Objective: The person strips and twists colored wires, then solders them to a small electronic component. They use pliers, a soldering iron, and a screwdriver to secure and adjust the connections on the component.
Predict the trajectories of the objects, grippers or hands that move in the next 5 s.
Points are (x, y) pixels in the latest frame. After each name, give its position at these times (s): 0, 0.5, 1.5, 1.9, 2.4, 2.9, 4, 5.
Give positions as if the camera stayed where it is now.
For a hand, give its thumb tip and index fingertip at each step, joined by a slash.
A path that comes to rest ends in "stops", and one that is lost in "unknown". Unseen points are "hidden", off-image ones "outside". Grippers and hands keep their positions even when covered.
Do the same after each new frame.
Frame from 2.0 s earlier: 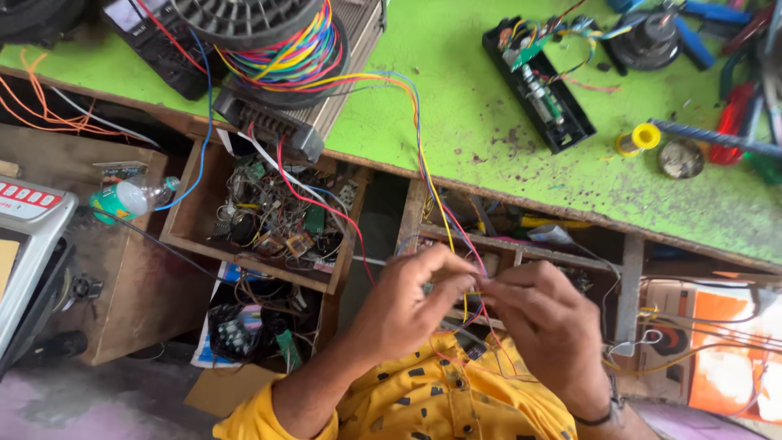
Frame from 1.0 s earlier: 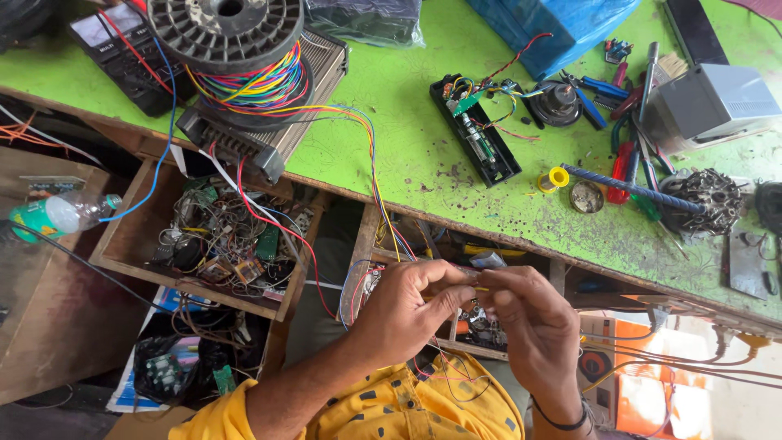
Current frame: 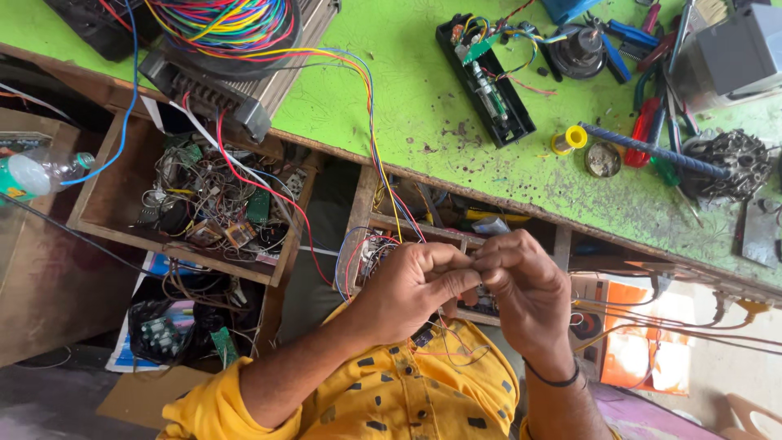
bunch of thin red, yellow and black wires: (469, 269) (412, 242) (420, 169) (429, 179) (434, 154) (423, 152) (426, 162) (420, 166)
left hand: (478, 281)/(482, 286) (420, 202)/(431, 199) outside (429, 10)/(446, 16) outside (390, 5)/outside outside (371, 26)/outside
right hand: (485, 272)/(484, 269) (409, 265)/(402, 234) (440, 282)/(422, 291) (455, 266)/(460, 221) (460, 230)/(436, 222) (454, 243)/(446, 251) (459, 251)/(455, 259) (463, 264)/(458, 272)

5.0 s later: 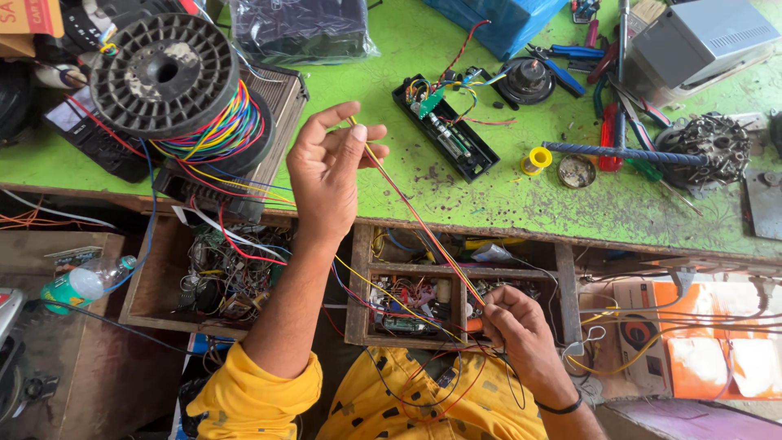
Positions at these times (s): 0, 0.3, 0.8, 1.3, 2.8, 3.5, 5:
bunch of thin red, yellow and black wires: (425, 227) (410, 251) (446, 323) (429, 310) (415, 315) (419, 319) (405, 327)
wire stripper pliers with red and black handles: (638, 116) (638, 116) (638, 116) (638, 116) (466, 415) (480, 365) (463, 364)
left hand: (357, 133)/(355, 112) (321, 181)/(318, 163) (446, 338)/(446, 317) (424, 314)/(423, 317) (416, 319)/(411, 323) (421, 324)/(414, 325) (431, 340)/(426, 340)
right hand: (490, 307)/(488, 315) (493, 309)/(488, 312) (455, 334)/(449, 319) (583, 161)/(582, 155) (446, 431)/(429, 389) (482, 411)/(479, 342) (468, 401)/(455, 364)

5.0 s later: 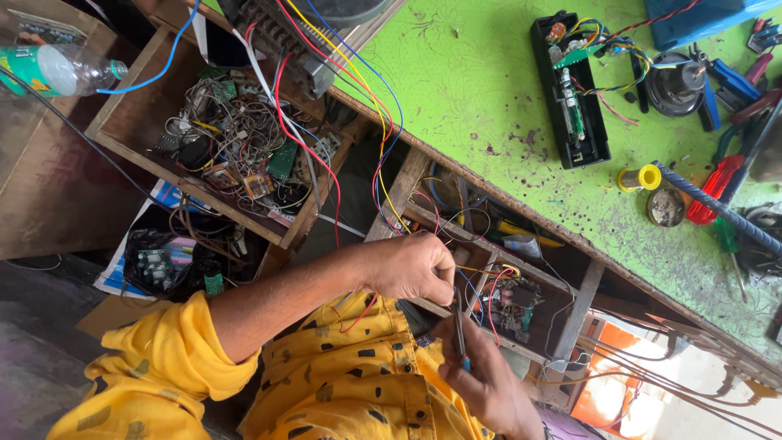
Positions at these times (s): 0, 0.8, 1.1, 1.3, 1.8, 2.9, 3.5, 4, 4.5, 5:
bunch of thin red, yellow and black wires: (422, 279) (498, 227) (484, 239) (479, 241) (478, 245) (461, 245) (465, 248) (463, 231) (457, 245) (458, 248)
wire stripper pliers with red and black handles: (461, 336) (546, 279) (524, 281) (523, 284) (500, 287) (501, 286) (494, 293) (512, 288) (498, 288) (493, 294)
left hand: (446, 304)/(437, 300) (516, 235)/(509, 233) (502, 247)/(497, 244) (498, 248)/(493, 246) (492, 253)/(482, 254) (476, 251)/(471, 250) (479, 258)/(475, 257) (474, 243)/(475, 242) (471, 248)/(468, 254) (469, 251)/(466, 257)
right hand: (449, 372)/(446, 330) (519, 279)/(544, 249) (502, 288)/(526, 251) (502, 292)/(526, 255) (485, 299)/(498, 289) (478, 296)/(500, 254) (472, 305)/(491, 296) (488, 295)/(500, 262) (474, 296)/(494, 254) (469, 306)/(482, 270)

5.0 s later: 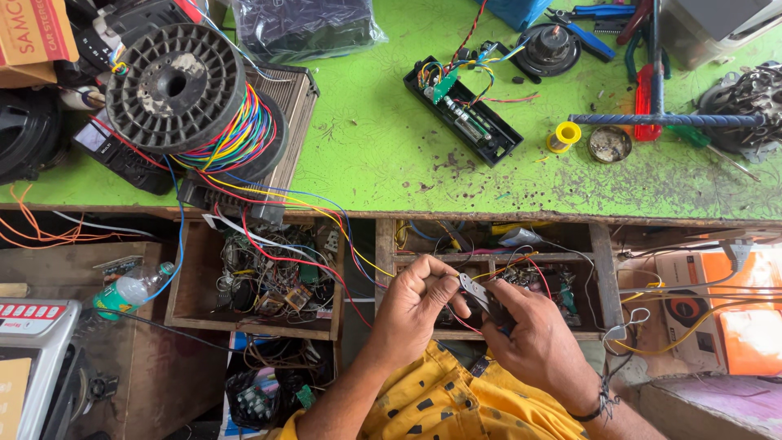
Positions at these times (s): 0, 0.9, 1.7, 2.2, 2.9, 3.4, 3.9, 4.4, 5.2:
bunch of thin red, yellow and black wires: (445, 281) (433, 291) (466, 271) (450, 272) (433, 277) (439, 275) (443, 277) (443, 281) (471, 264)
wire stripper pliers with red and black handles: (491, 308) (613, 135) (611, 65) stops
small round tin of flux: (608, 143) hidden (625, 144) (488, 263) (474, 269) (491, 252) (480, 267) (507, 231) (516, 221)
left hand: (455, 280)/(457, 285) (443, 265)/(447, 272) (479, 239)/(484, 242) (470, 251)/(461, 256) (452, 262)/(449, 261) (453, 264)/(454, 265) (458, 267)/(457, 270) (452, 253)/(457, 261) (482, 244)/(483, 250)
right hand: (486, 326)/(481, 288) (585, 152)/(606, 141) (610, 152)/(657, 135) (485, 292)/(498, 241) (471, 303)/(485, 245) (484, 288)/(500, 231) (481, 295)/(490, 239) (502, 261)/(521, 207) (519, 251)/(535, 197)

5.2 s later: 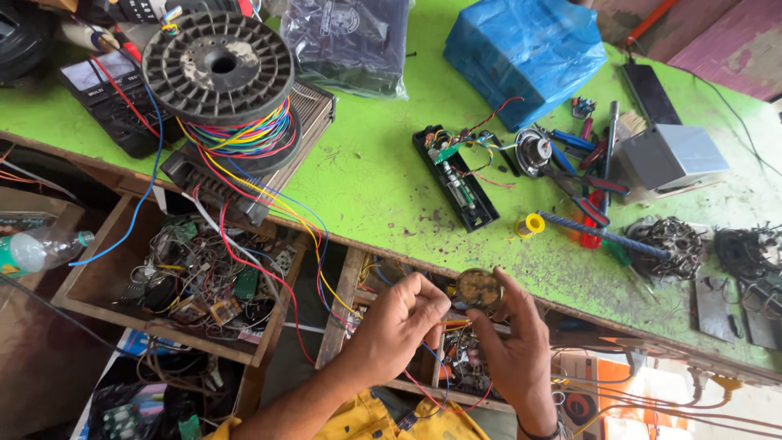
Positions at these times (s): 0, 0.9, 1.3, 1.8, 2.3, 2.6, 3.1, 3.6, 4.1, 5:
bunch of thin red, yellow and black wires: (430, 320) (433, 319) (404, 320) (390, 231) (382, 225) (387, 234) (396, 256) (414, 263) (415, 268) (409, 272)
small round tin of flux: (478, 291) (461, 306) (558, 265) (559, 258) (560, 251) stops
small green circuit board with wires: (445, 153) (445, 153) (445, 153) (445, 153) (518, 76) (463, 164) (446, 219) (457, 229) stops
left hand: (446, 304)/(444, 310) (444, 299)/(433, 310) (429, 278)/(436, 286) (410, 135)/(414, 139) (405, 132)/(398, 144) (405, 139)/(403, 149) (424, 179)/(427, 185) (453, 248)/(443, 246) (450, 256)/(439, 254) (451, 248)/(443, 244)
right hand: (472, 319)/(497, 275) (456, 336)/(479, 288) (537, 280)/(572, 262) (457, 156)/(495, 105) (500, 91)/(524, 83) (449, 180)/(463, 175) (439, 245)/(470, 213) (459, 259)/(471, 256) (467, 259)/(477, 252) (464, 267)/(472, 248)

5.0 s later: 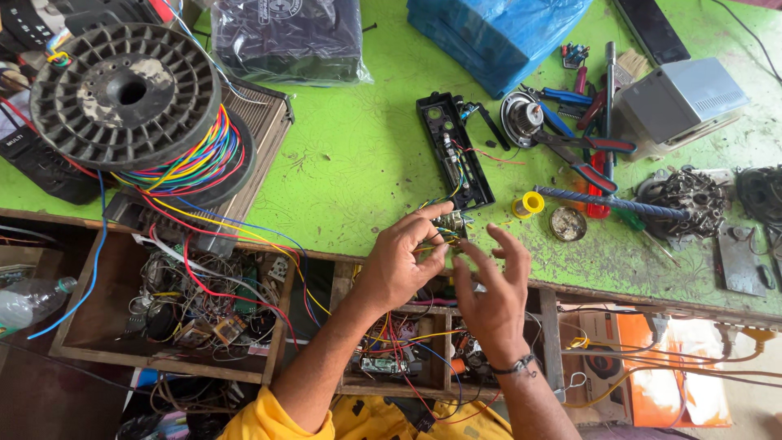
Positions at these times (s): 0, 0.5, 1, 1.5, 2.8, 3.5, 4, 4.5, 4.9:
bunch of thin red, yellow and black wires: (403, 281) (399, 282) (398, 283) (394, 285) (390, 297) (382, 175) (391, 177) (346, 181) (346, 181)
small green circuit board with wires: (448, 227) (454, 230) (452, 232) (446, 239) (433, 245) (437, 231) (437, 231) (438, 230) (432, 214)
T-shaped metal socket wrench: (608, 191) (608, 191) (608, 191) (608, 191) (608, 191) (608, 191) (608, 191) (622, 175) (693, 127)
left hand: (445, 247)/(435, 244) (444, 244)/(434, 242) (445, 244)/(434, 242) (435, 249)/(448, 216) (422, 268)/(418, 265) (449, 113)/(437, 98) (428, 141)/(413, 90) (476, 265)/(443, 241) (442, 253)/(432, 220)
right hand: (463, 263)/(468, 243) (485, 270)/(492, 256) (483, 267)/(488, 254) (464, 263)/(465, 249) (450, 269)/(462, 247) (477, 257)/(486, 239) (637, 170)/(641, 170) (615, 195)/(630, 156) (760, 125)/(740, 132)

